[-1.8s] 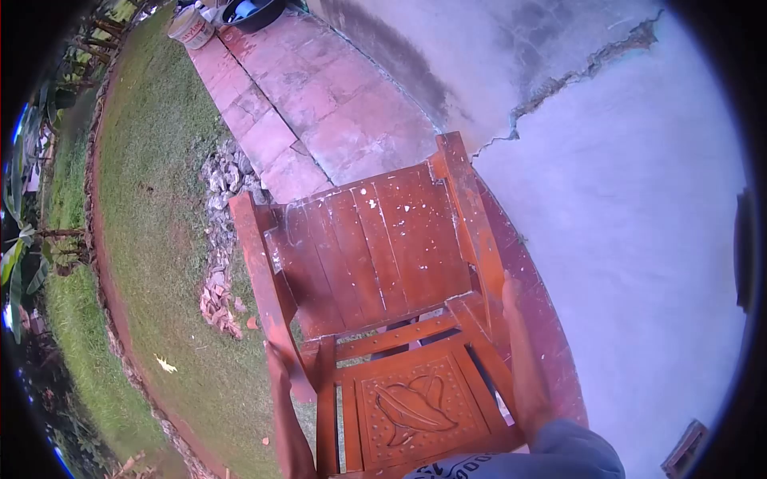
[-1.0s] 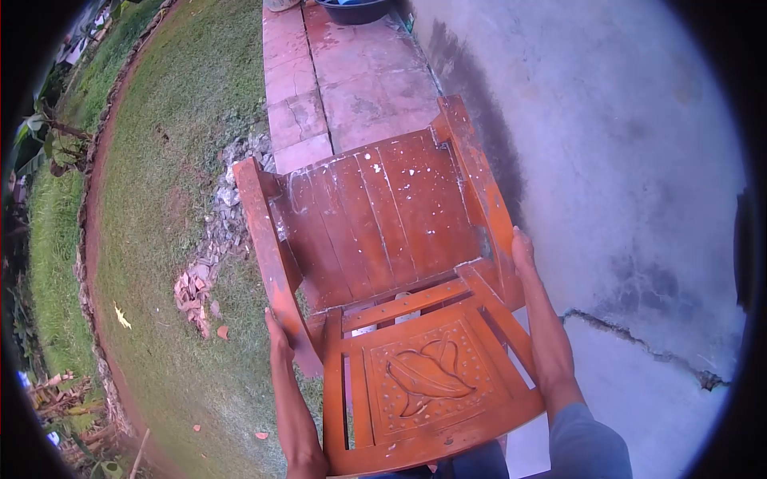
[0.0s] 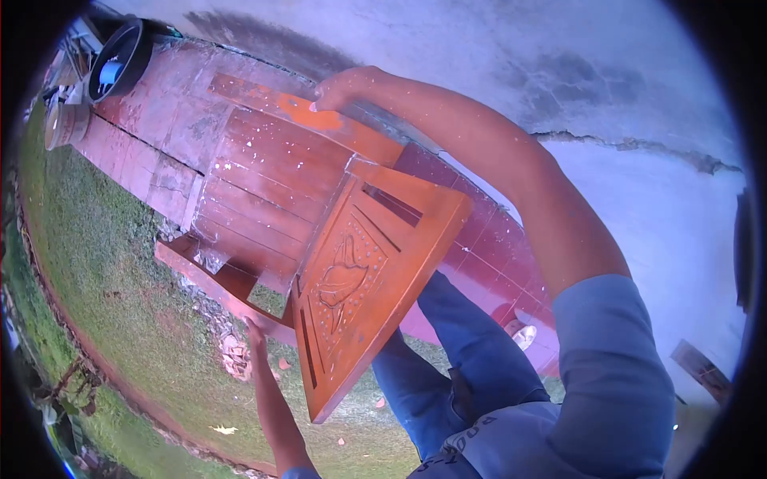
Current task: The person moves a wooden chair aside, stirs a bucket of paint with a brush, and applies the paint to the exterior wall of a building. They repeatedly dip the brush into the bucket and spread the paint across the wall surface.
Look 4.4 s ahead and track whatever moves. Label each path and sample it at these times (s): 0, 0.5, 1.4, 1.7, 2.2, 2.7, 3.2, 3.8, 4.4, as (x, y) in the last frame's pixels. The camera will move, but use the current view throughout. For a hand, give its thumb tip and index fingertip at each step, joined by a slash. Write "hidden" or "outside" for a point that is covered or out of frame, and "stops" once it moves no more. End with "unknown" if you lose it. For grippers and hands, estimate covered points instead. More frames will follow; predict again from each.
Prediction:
white paint bucket: (523, 336) (523, 336) (523, 336) (513, 334) (524, 348) (560, 382) (602, 396) (604, 381) (591, 398)
wide paintbrush: hidden hidden (528, 337) (528, 337) (531, 350) (566, 385) (603, 398) (604, 384) hidden
left hand: (243, 317)/(248, 324) (294, 395)/(286, 396) (441, 368)/(421, 368) (474, 355)/(456, 354) (521, 343)/(506, 339) (583, 376)/(572, 371) (592, 401)/(580, 399) (590, 389)/(588, 382) (596, 410)/(597, 400)
right hand: (312, 111)/(323, 99) (526, 333)/(524, 329) (516, 353)/(510, 353) (504, 341)/(498, 342) (516, 360)/(513, 360) (551, 398)/(547, 397) (590, 416)/(585, 411) (592, 416)/(592, 410) (596, 407)/(604, 395)

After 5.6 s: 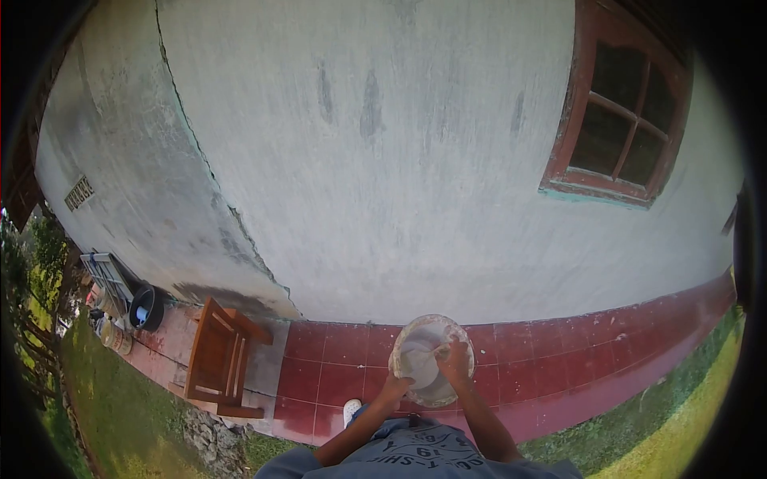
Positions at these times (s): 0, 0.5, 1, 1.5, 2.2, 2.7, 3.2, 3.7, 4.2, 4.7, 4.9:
white paint bucket: (431, 360) (409, 342) (354, 330) (315, 316) (309, 328) (330, 320) (351, 295) (358, 306) (349, 303) (341, 300) (338, 301)
wide paintbrush: (439, 353) (413, 322) (352, 330) (319, 329) (318, 330) (385, 219) (421, 4) (409, 5) outside outside outside
left hand: (413, 380)/(410, 367) (389, 364)/(387, 351) (336, 352)/(337, 339) (296, 341)/(301, 328) (287, 352)/(296, 346) (311, 345)/(315, 338) (338, 324)/(337, 320) (346, 332)/(347, 330) (338, 329)/(340, 327) (329, 322)/(332, 321) (326, 324)/(330, 325)
right hand: (437, 356)/(452, 336) (406, 324)/(422, 314) (340, 328)/(345, 326) (308, 327)/(311, 324) (312, 310)/(315, 312) (382, 204)/(383, 201) outside outside outside outside outside

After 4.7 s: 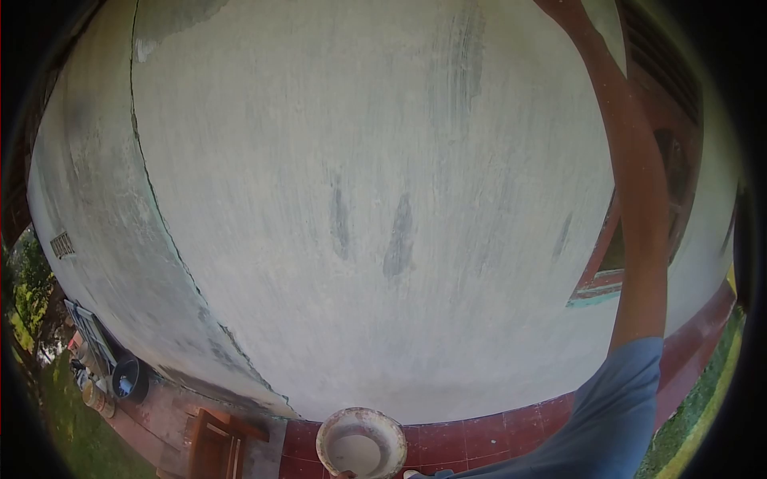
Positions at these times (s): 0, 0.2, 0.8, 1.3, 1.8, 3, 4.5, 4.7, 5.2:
white paint bucket: (361, 445) (358, 447) (347, 448) (344, 454) (338, 459) outside outside outside outside
wide paintbrush: (464, 63) (463, 72) (465, 111) (466, 146) (448, 196) (386, 232) (342, 325) (352, 406) (399, 471)
left hand: (351, 471)/(351, 465) (348, 473)/(350, 470) (329, 473)/(335, 474) outside outside/(321, 472) outside outside outside outside
right hand: outside (483, 98)/(472, 88) outside (486, 142)/(478, 135) (471, 228)/(460, 221) (405, 241)/(397, 230) (353, 351)/(343, 346) (357, 409)/(356, 411) (400, 476)/(400, 474)

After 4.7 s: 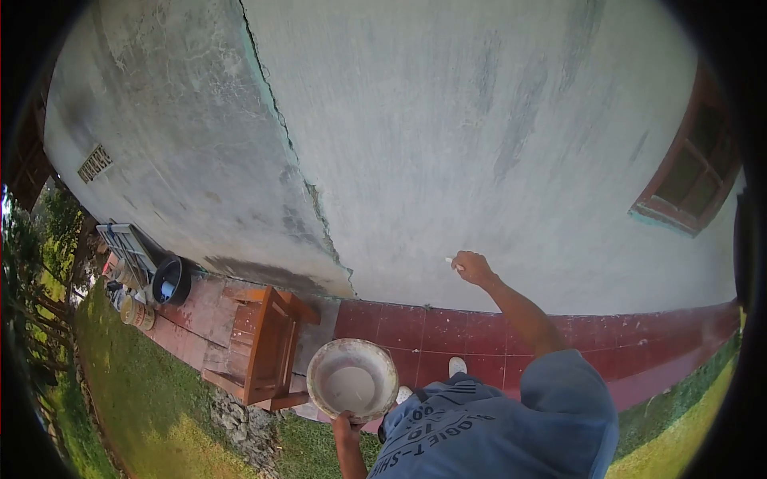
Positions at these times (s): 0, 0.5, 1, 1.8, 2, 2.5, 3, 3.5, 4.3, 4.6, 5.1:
white paint bucket: (352, 381) (365, 374) (404, 360) (468, 356) (456, 365) (397, 389) (373, 360) (372, 314) (373, 344) (392, 355) (413, 367)
wide paintbrush: (454, 262) (483, 340) (607, 213) (589, 254) (548, 316) (459, 334) (439, 336) (410, 294) (398, 349) (406, 358) (417, 368)
left hand: (352, 414)/(344, 403) (355, 405)/(351, 395) (395, 392)/(393, 384) (468, 390)/(460, 383) (458, 398)/(448, 391) (401, 420)/(389, 412) (364, 387)/(350, 372) (356, 335)/(357, 335) (358, 349)/(355, 348) (378, 361)/(374, 356) (398, 369)/(397, 369)
right hand: (459, 265)/(457, 268) (484, 345)/(483, 343) (614, 223)/(613, 218) (595, 267)/(591, 261) (554, 320)/(552, 317) (467, 333)/(465, 330) (453, 328)/(449, 329) (425, 289)/(421, 291) (407, 355)/(405, 353) (410, 361)/(409, 361) (417, 368)/(418, 367)

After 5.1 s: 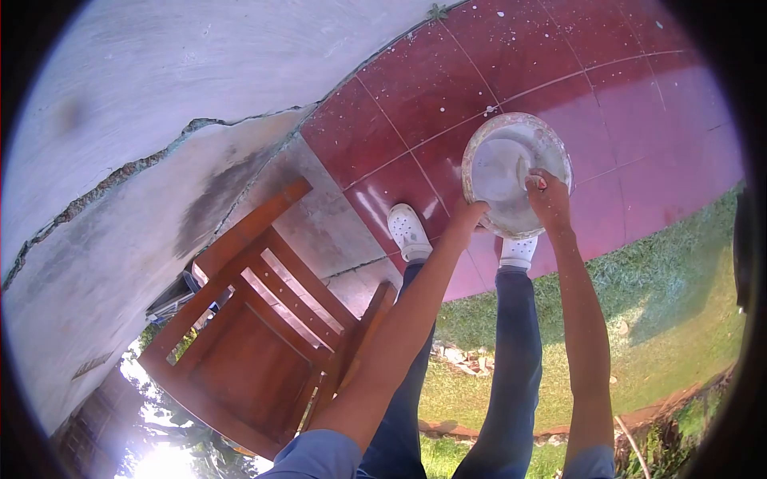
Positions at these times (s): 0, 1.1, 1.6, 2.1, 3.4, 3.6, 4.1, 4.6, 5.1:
white paint bucket: (515, 175) (477, 251) (421, 271) (349, 307) (255, 273) (264, 270) (258, 280) (263, 287) (261, 288)
wide paintbrush: (529, 176) (473, 278) (413, 302) (345, 363) (270, 300) (267, 297) (175, 253) (51, 192) (217, 107)
left hand: (485, 204)/(483, 199) (433, 302)/(423, 270) (385, 324)/(376, 292) (327, 360)/(323, 321) (253, 324)/(254, 297) (261, 321)/(260, 294) (258, 331)/(260, 308) (261, 335)/(262, 316) (258, 337)/(262, 320)
right hand: (527, 179)/(528, 170) (492, 290)/(489, 273) (434, 314)/(433, 296) (382, 391)/(378, 360) (292, 331)/(295, 314) (283, 325)/(293, 311) (186, 300)/(202, 277) (55, 218)/(66, 200) (226, 126)/(231, 125)

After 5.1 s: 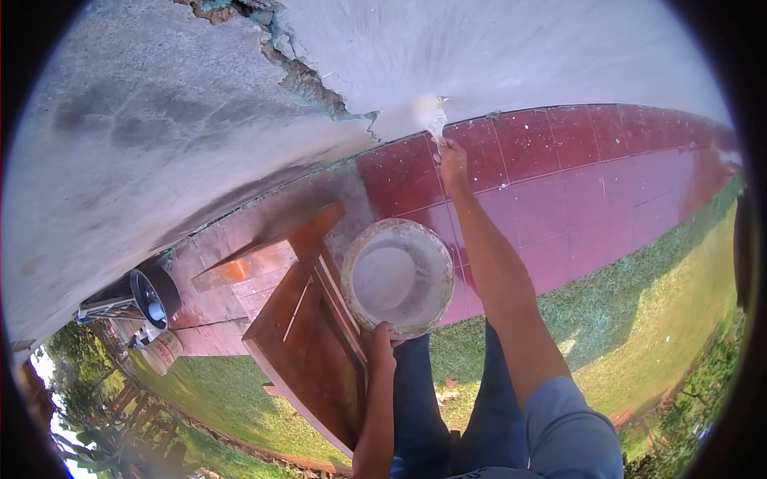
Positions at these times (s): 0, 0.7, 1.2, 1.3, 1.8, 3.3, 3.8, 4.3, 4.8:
wide paintbrush: (433, 120) (435, 63) (415, 109) (414, 85) (398, 137) (380, 120) (402, 45) (421, 107) (449, 112)
right hand: (438, 138)/(431, 138) (441, 103)/(427, 105) (429, 131)/(417, 141) (429, 123)/(411, 134) (409, 153)/(401, 164) (389, 142)/(384, 160) (415, 108)/(397, 143) (432, 129)/(424, 153) (456, 131)/(451, 147)

